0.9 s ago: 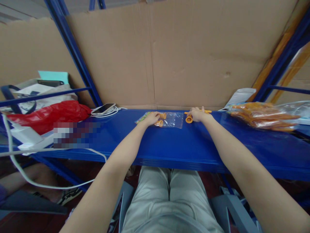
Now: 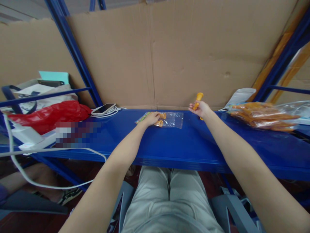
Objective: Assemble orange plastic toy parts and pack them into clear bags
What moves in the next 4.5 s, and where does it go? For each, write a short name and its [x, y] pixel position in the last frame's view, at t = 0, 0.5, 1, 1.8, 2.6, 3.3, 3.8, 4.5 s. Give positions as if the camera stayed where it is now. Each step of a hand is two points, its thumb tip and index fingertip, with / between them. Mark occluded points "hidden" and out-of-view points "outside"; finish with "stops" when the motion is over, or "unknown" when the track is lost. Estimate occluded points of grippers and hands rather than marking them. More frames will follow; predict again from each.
orange plastic toy horn: [197, 103] [187, 114] [175, 115] [170, 114] [169, 114] [168, 117] stops
left hand: [158, 116]/[162, 116] [158, 116]/[162, 116] [160, 117]/[163, 115] [161, 112]/[163, 113] [168, 110]/[168, 111] [171, 108]/[172, 110] [170, 109]/[172, 110] [162, 115]/[161, 108]
right hand: [194, 100]/[191, 101] [193, 118]/[191, 119] [180, 117]/[178, 116] [175, 116]/[175, 118] [175, 116]/[174, 116] [173, 117]/[167, 116] [174, 119]/[170, 117] [173, 119]/[169, 114]

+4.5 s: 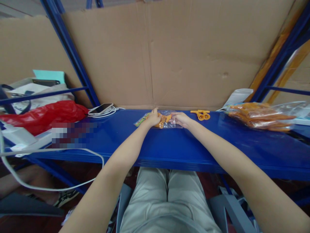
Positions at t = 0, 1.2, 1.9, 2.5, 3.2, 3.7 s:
orange plastic toy horn: [200, 115] [200, 115] [200, 115] [200, 115] [195, 117] [193, 118]
left hand: [160, 115]/[159, 109] [160, 116]/[160, 119] stops
right hand: [171, 120]/[167, 114] [167, 123]/[168, 124] [167, 125]/[163, 124] [165, 123]/[165, 124] [195, 114]/[194, 115] [196, 117]/[190, 117]

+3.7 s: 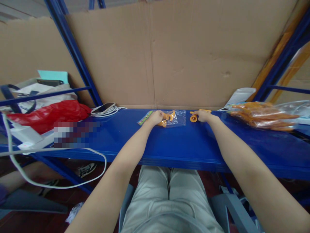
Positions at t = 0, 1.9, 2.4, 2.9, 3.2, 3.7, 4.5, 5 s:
orange plastic toy horn: [195, 118] [170, 118] [172, 120] [167, 121] [165, 120] hidden hidden hidden
right hand: [198, 117]/[191, 116] [176, 118]/[171, 117] [179, 121]/[172, 121] [173, 121]/[177, 123] [171, 122]/[177, 125] [175, 120]/[179, 122] [177, 118]/[180, 117] [172, 117]/[174, 119]

